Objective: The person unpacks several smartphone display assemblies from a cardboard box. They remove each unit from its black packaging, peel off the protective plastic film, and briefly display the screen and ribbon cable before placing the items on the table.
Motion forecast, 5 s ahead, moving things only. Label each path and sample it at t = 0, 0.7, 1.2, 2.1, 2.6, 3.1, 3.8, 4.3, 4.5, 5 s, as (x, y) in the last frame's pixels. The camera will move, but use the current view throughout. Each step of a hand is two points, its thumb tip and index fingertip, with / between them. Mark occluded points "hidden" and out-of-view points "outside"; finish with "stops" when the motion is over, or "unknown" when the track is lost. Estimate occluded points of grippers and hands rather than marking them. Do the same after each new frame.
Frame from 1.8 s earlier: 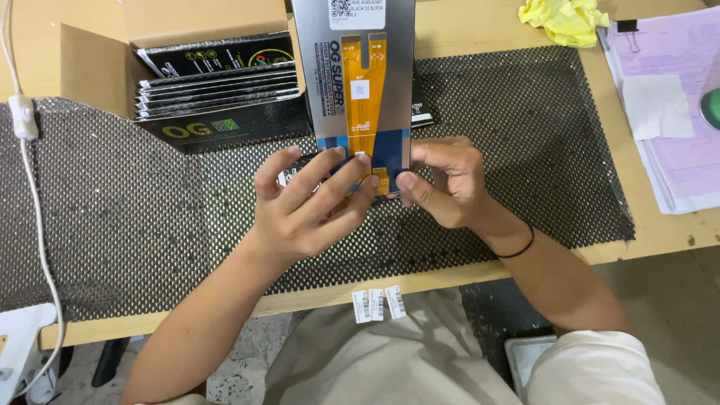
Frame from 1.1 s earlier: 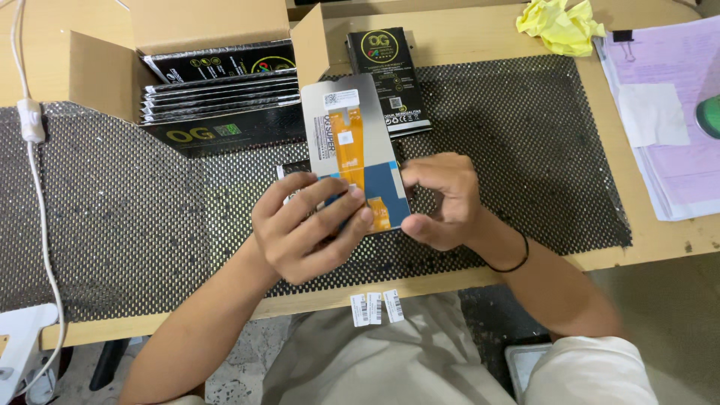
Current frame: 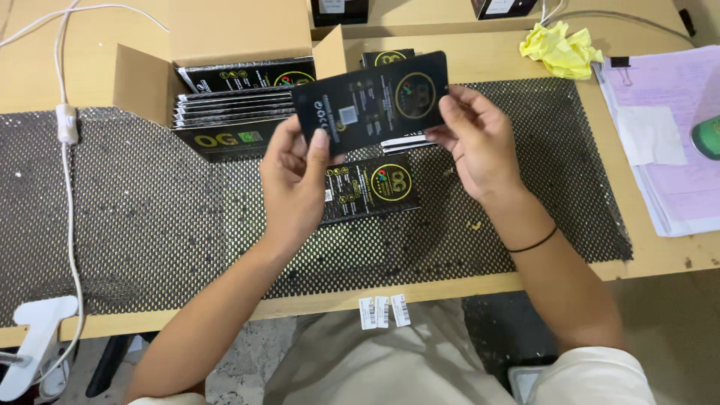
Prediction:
phone display with orange ribbon cable: (372, 104) (400, 117) (306, 64) (394, 88) (370, 110) (349, 111) (380, 158) (389, 169) stops
clear printed protective film: (372, 104) (384, 139) (349, 168) (417, 157) (368, 189) (346, 193) (396, 139) stops
left hand: (322, 135)/(323, 116) (381, 180)/(372, 146) (323, 141)/(299, 118) (350, 175)/(345, 120) (305, 173)/(310, 124) (292, 166)/(295, 120) (342, 178)/(351, 162) (337, 151)/(352, 165) (334, 143)/(353, 163) (331, 142)/(351, 156)
right hand: (445, 100)/(443, 94) (392, 157)/(396, 163) (416, 199)/(427, 199) (525, 118)/(513, 119) (462, 185)/(475, 173) (436, 192)/(442, 180) (466, 115)/(472, 119) (470, 95)/(465, 94) (471, 95)/(463, 98) (478, 99)/(480, 111)

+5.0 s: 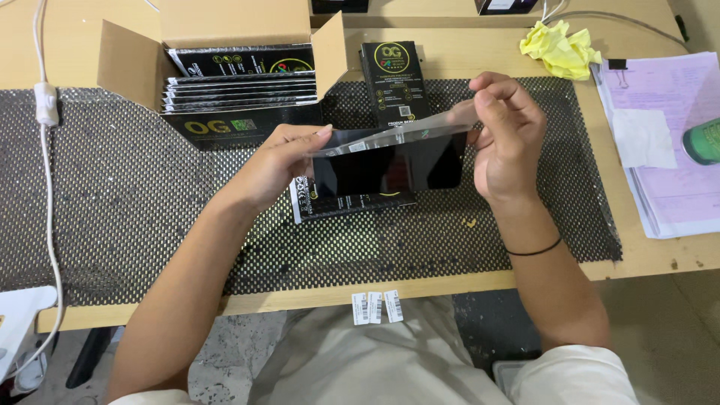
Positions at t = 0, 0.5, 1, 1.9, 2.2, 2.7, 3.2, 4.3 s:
phone display with orange ribbon cable: (388, 164) (383, 170) (395, 155) (381, 103) (380, 92) (382, 94) (388, 105) (428, 154)
clear printed protective film: (394, 135) (391, 138) (400, 139) (393, 107) (382, 93) (384, 93) (388, 105) hidden
left hand: (329, 132)/(349, 148) (327, 129)/(341, 156) (344, 146)/(355, 166) (321, 119)/(347, 113) (315, 116)/(344, 105) (332, 137)/(353, 113) (333, 142)/(352, 122) (367, 162)/(388, 169)
right hand: (482, 93)/(483, 105) (479, 111)/(480, 122) (488, 97)/(483, 106) (493, 70)/(486, 79) (456, 100)/(452, 99) (363, 180)/(347, 147) (424, 115)/(412, 85) (459, 132)/(482, 122)

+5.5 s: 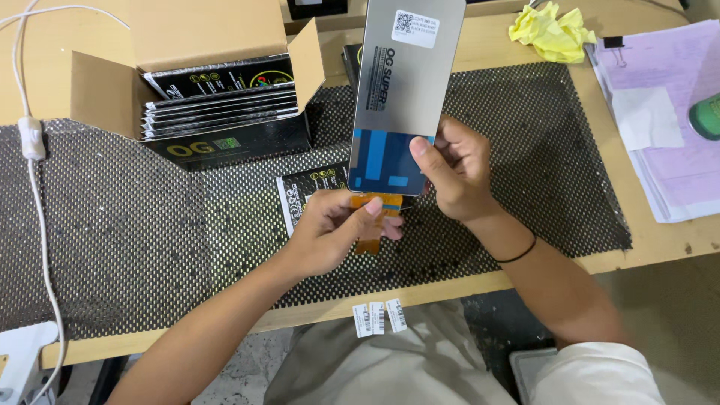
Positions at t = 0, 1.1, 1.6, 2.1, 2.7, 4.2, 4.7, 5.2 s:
phone display with orange ribbon cable: (405, 92) (415, 105) (480, 53) (444, 70) (441, 78) (341, 167) (344, 149) (370, 160)
white barcode sticker: (396, 315) (396, 315) (396, 315) (396, 315) (396, 315) (396, 315) (447, 269) (379, 154)
left hand: (378, 205)/(398, 211) (391, 212)/(395, 203) (390, 210)/(399, 180) (410, 274)/(417, 256) (407, 276)/(416, 262) (325, 174)/(333, 150) (331, 177)/(338, 159) (354, 190)/(360, 171)
right hand: (419, 140)/(411, 147) (416, 162)/(414, 165) (484, 76)/(476, 89) (455, 87)/(465, 118) (453, 89)/(466, 121) (402, 306)/(389, 257) (416, 266)/(440, 277) (372, 159)/(381, 133)

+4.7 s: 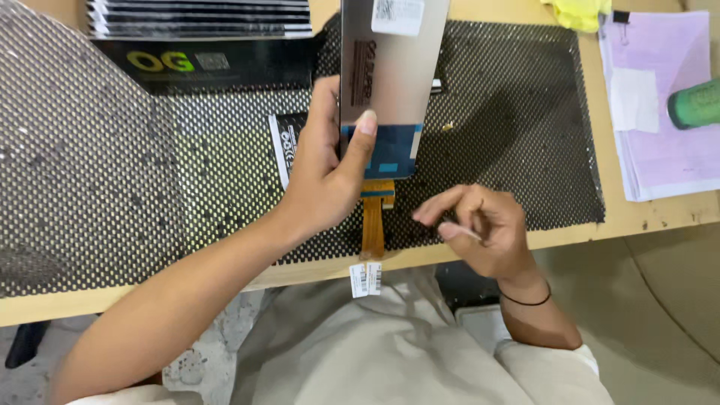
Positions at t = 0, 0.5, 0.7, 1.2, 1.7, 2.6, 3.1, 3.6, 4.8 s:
phone display with orange ribbon cable: (388, 81) (407, 100) (407, 98) (423, 114) (409, 101) (490, 16) (461, 18) hidden hidden
black OG packaging pouch: (292, 144) (292, 144) (292, 144) (292, 144) (292, 144) (392, 117) (372, 91) (370, 91) outside
white barcode sticker: (464, 231) (422, 95) (420, 76) (426, 92) (411, 77) outside hidden hidden hidden
left hand: (371, 114)/(373, 93) (383, 135)/(390, 113) (384, 139)/(388, 114) (399, 151)/(406, 125) (386, 121)/(398, 105) (404, 162)/(377, 56) (396, 137)/(358, 25) (362, 90)/(354, 12) outside
right hand: (438, 225)/(463, 239) (421, 97)/(441, 66) (415, 77)/(453, 43) (411, 89)/(446, 41) (435, 52)/(434, 5) outside (508, 14)/outside (402, 92)/(415, 43) (426, 54)/(424, 37)

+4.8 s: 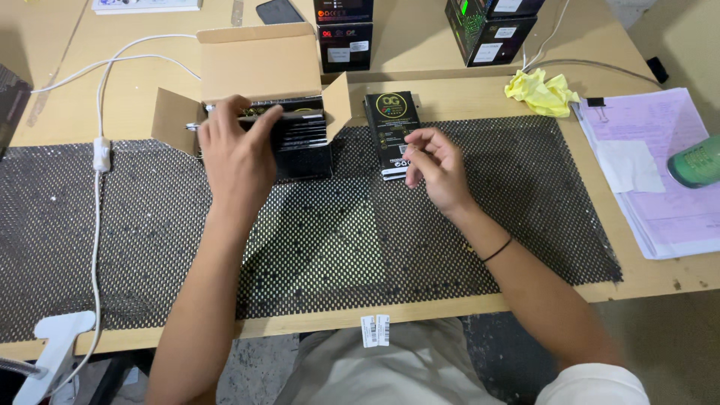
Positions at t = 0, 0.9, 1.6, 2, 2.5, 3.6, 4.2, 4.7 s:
black OG packaging pouch: hidden hidden (320, 159) (375, 169) (365, 187) (383, 227) stops
phone display with orange ribbon cable: hidden hidden hidden hidden hidden (414, 197) (356, 148) (407, 112)
left hand: (257, 123)/(271, 110) (312, 146)/(300, 127) (371, 216)/(295, 138) (377, 203)/(357, 143) (355, 214)/(383, 164) (389, 239)/(385, 199) (357, 182)/(358, 172) (392, 209)/(391, 206)
right hand: (409, 151)/(407, 140) (412, 154)/(429, 141) (359, 231)/(360, 205) (431, 164)/(418, 154) (399, 184)/(408, 184) (440, 142)/(435, 163) (383, 192)/(386, 205) (413, 166)/(399, 168)

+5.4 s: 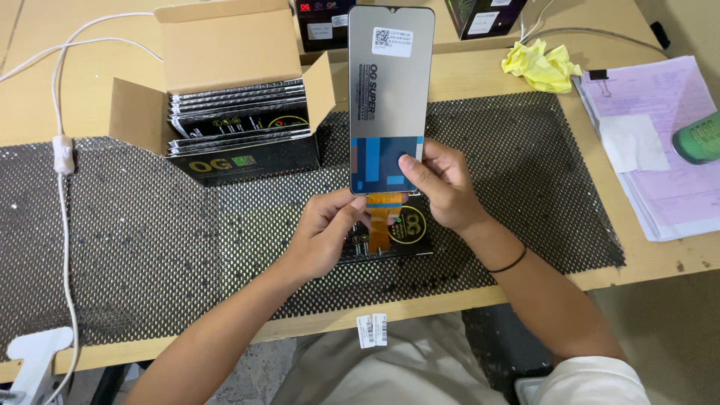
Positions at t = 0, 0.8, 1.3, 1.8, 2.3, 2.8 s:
phone display with orange ribbon cable: (389, 101) (378, 111) (441, 99) (447, 98) (427, 124) (428, 127)
left hand: (362, 199)/(387, 210) (391, 206)/(388, 192) (387, 212)/(400, 197) (407, 256)/(414, 244) (402, 287)/(407, 263) (405, 294)/(410, 268)
right hand: (411, 158)/(402, 167) (393, 174)/(387, 182) (447, 136)/(441, 148) (459, 113)/(452, 122) (442, 126)/(443, 144) (446, 126)/(440, 136)

